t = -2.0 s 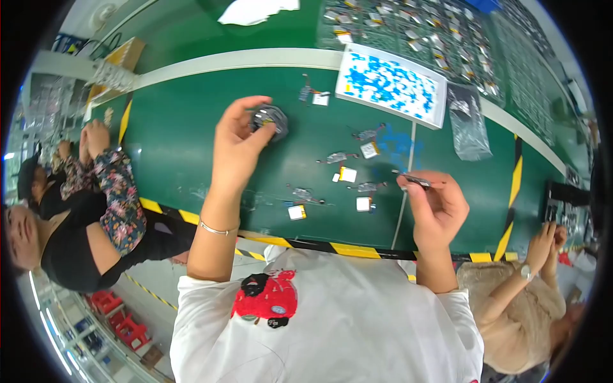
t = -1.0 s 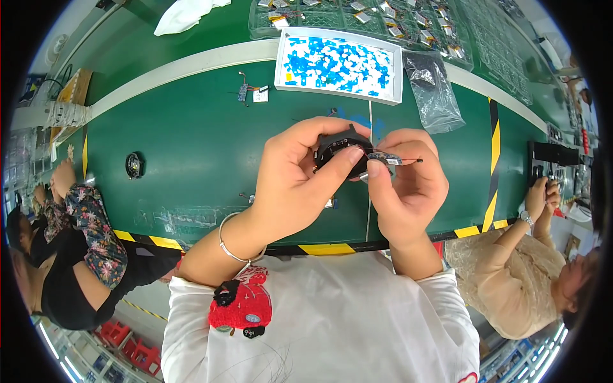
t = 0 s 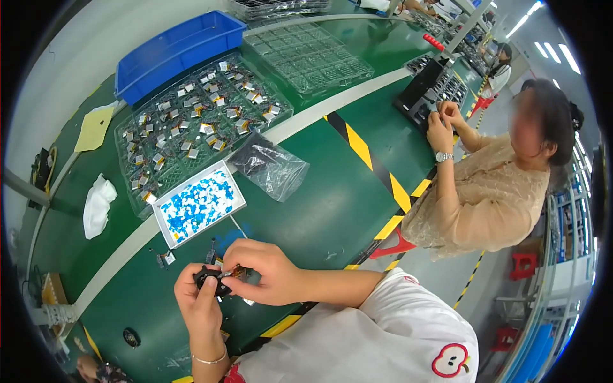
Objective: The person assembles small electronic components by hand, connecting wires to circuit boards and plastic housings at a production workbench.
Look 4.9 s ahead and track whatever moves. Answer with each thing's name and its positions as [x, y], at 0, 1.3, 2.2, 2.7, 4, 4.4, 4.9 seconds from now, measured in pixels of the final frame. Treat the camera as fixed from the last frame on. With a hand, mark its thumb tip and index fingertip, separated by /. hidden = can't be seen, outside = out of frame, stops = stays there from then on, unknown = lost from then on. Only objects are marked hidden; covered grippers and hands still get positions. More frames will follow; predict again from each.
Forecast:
black round watch housing: [213, 281] [214, 270] [231, 276] [226, 275] [237, 269] stops
small circuit board with wired battery: [236, 273] [252, 235] [232, 238] [228, 237] [259, 221] [260, 219] [263, 217]
left hand: [213, 276]/[214, 268] [204, 260]/[213, 253] [224, 258]/[224, 253] [221, 257]/[222, 253] [234, 277]/[229, 244] [234, 280]/[223, 246] [239, 282]/[225, 247]
right hand: [228, 278]/[228, 268] [247, 250]/[243, 247] [241, 262]/[233, 261] [259, 223]/[251, 224] [247, 262]/[243, 256] [244, 259]/[238, 255] [242, 259]/[238, 255]

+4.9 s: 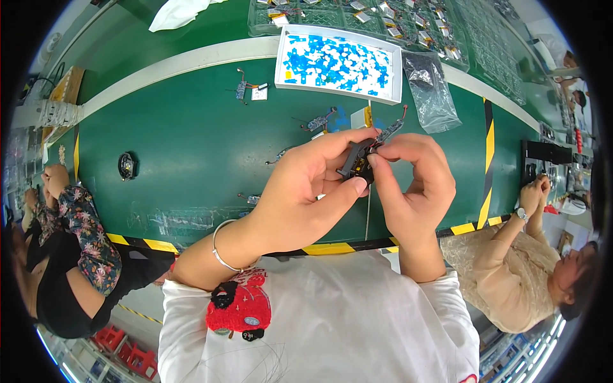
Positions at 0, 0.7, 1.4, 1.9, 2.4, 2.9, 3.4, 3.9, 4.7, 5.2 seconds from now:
black round watch housing: [360, 163] [336, 158] [481, 175] [491, 179] [491, 179] [491, 179] [491, 179] [491, 179] [491, 179] hidden
small circuit board with wired battery: [381, 129] [347, 118] [441, 146] [497, 171] [497, 171] [497, 171] [497, 171] [497, 171] hidden hidden
black round watch housing: [127, 166] [127, 166] [127, 166] [127, 166] [125, 166] [240, 118] [344, 152] [344, 161] [343, 162] [336, 153]
small circuit board with wired battery: [249, 91] [249, 91] [254, 87] [333, 161] [360, 155] [377, 162] [396, 157] [384, 167] [383, 174] [377, 160]
left hand: [360, 183]/[375, 132] [347, 142]/[356, 137] [246, 85]/[239, 81] [325, 147]/[317, 150] [129, 158]/[121, 159] [257, 133]/[245, 97] [345, 148]/[362, 128] [347, 158]/[362, 143] [357, 164]/[364, 150] [348, 153]/[355, 140]
right hand: [376, 159]/[386, 153] [374, 164]/[376, 146] [491, 160]/[496, 158] [333, 182]/[344, 156] [370, 156]/[365, 146] [365, 166]/[368, 155] [378, 160]/[383, 148] [369, 164]/[379, 158] [370, 169]/[377, 162] [362, 164]/[369, 155]

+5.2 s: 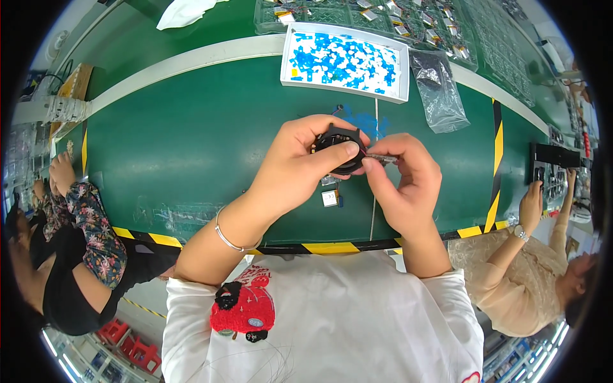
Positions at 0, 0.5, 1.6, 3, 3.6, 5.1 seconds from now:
black round watch housing: [340, 150] [342, 160] [347, 154] [334, 169] [333, 170] [349, 151]
small circuit board with wired battery: [381, 158] [385, 159] [382, 149] [340, 121] [337, 125] [361, 115]
right hand: [368, 162]/[374, 153] [369, 162]/[378, 158] [379, 155]/[382, 142] [400, 154]/[402, 147] [365, 168]/[372, 157] [377, 170]/[374, 157]

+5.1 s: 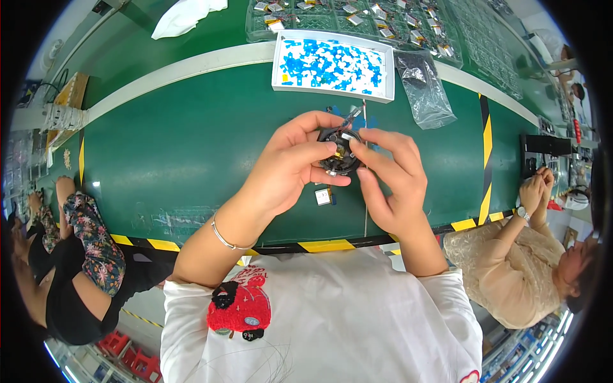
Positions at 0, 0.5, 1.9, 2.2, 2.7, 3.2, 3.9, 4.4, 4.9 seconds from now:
black round watch housing: [340, 151] [334, 163] [478, 164] stops
small circuit board with wired battery: [351, 117] [343, 125] [490, 173] stops
black round watch housing: hidden hidden [107, 157] [107, 157] [119, 143] [334, 139] [335, 158] [343, 162] [332, 161]
small circuit board with wired battery: [324, 195] [324, 195] [320, 177] [373, 158] [378, 160] [399, 169] [378, 161] [387, 165] [366, 171]
left hand: [335, 146]/[345, 127] [347, 157]/[351, 145] [297, 160]/[311, 154] [186, 155]/[190, 149] [125, 138]/[115, 140] [341, 140]/[349, 125] [340, 160]/[351, 139] [341, 168]/[363, 141] [342, 155]/[354, 144]
right hand: [366, 166]/[363, 154] [384, 164]/[379, 151] [315, 189]/[317, 148] [367, 158]/[365, 142] [369, 163]/[370, 152] [380, 169]/[386, 159] [360, 158]/[366, 151] [368, 162]/[376, 153] [351, 167]/[363, 162]

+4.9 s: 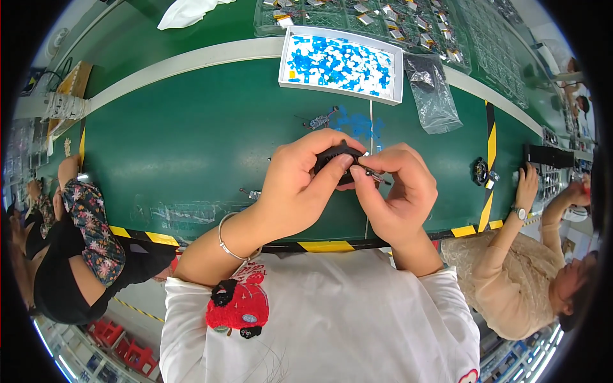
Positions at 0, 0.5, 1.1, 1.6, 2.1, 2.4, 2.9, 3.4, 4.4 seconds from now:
black round watch housing: [338, 164] [340, 164] [335, 166] [333, 166] [333, 167] [334, 175] [339, 182] [334, 180] [325, 171]
small circuit board with wired battery: [372, 174] [376, 157] [369, 166] [367, 160] [369, 150] [373, 159] [379, 178] [368, 163] [355, 154]
left hand: [347, 157]/[360, 146] [342, 156]/[361, 143] [338, 159]/[355, 155] [334, 150]/[354, 151] [317, 135]/[351, 143] [336, 153]/[361, 153] [343, 172]/[366, 175] [343, 168]/[357, 155] [347, 166]/[345, 173]
right hand: [356, 170]/[368, 165] [362, 163]/[369, 149] [356, 172]/[363, 156] [369, 171]/[368, 149] [375, 162]/[373, 154] [376, 167]/[370, 158] [380, 171]/[376, 161] [381, 164]/[379, 152] [366, 164]/[372, 142]

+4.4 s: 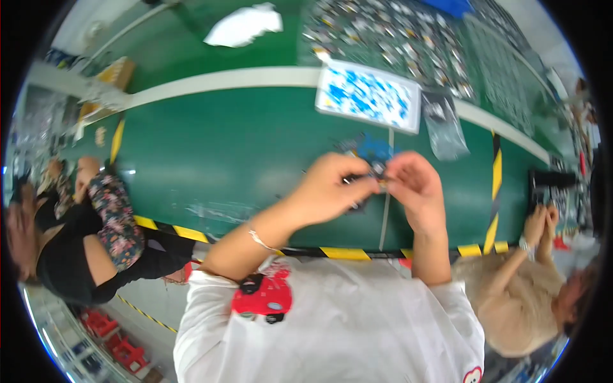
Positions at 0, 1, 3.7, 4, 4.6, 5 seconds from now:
black round watch housing: [358, 185] [365, 190] [363, 187] [355, 199] [346, 190] [348, 195]
small circuit board with wired battery: [381, 176] hidden [366, 158] [361, 166] [353, 156] [355, 161]
left hand: [374, 185]/[372, 192] [376, 181]/[376, 186] [376, 180]/[378, 175] [364, 191]/[366, 184] [349, 170]/[352, 166] [357, 181]/[358, 176]

